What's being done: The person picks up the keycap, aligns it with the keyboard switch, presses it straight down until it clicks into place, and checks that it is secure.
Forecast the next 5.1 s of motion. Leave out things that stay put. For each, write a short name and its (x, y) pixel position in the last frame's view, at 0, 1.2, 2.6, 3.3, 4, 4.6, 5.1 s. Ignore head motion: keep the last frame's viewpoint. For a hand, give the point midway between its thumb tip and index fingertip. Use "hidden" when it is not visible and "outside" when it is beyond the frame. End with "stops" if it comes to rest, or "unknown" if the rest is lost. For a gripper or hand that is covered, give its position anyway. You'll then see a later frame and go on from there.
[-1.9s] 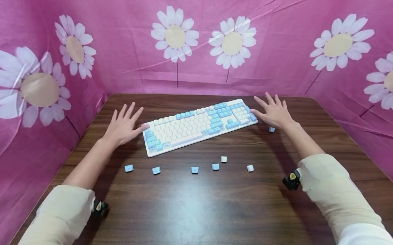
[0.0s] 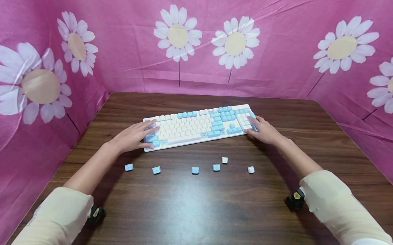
left hand: (159, 139) (156, 137) (149, 132) stops
right hand: (251, 123) (254, 130) (259, 124) (260, 127) (261, 130) (262, 131) (262, 133)

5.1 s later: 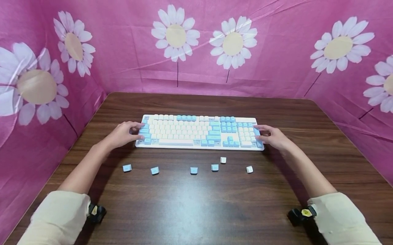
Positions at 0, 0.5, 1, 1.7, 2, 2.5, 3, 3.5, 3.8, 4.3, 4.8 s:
left hand: (146, 131) (146, 131) (145, 133) (145, 133) (145, 133) (144, 133) (143, 133) (137, 128) (133, 128) (130, 132) (131, 133)

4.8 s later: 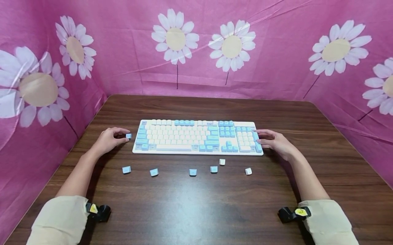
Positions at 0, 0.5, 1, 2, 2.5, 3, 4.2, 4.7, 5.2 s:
small light blue keycap: (129, 136) (129, 136) (129, 136) (130, 134) (132, 131) (134, 126) (142, 118) (144, 119) (144, 121)
left hand: (130, 136) (130, 136) (130, 136) (132, 134) (133, 131) (136, 125) (144, 118) (145, 119) (146, 120)

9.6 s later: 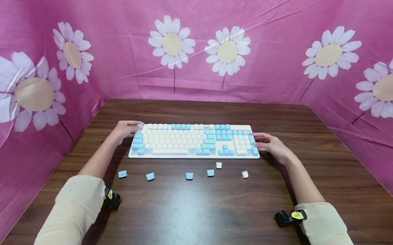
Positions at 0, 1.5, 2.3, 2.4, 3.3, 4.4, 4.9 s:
left hand: (144, 125) (132, 122) (121, 155) (122, 159) (125, 175) (125, 175) (126, 172)

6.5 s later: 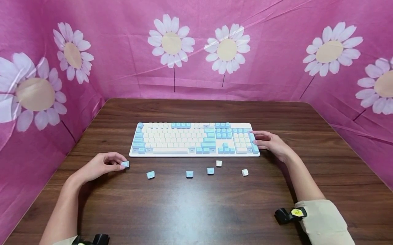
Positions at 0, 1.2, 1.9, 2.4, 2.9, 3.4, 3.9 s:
wide light blue keycap: (125, 164) (128, 150) (131, 148) (132, 149) stops
left hand: (126, 167) (129, 151) (132, 148) (132, 149) stops

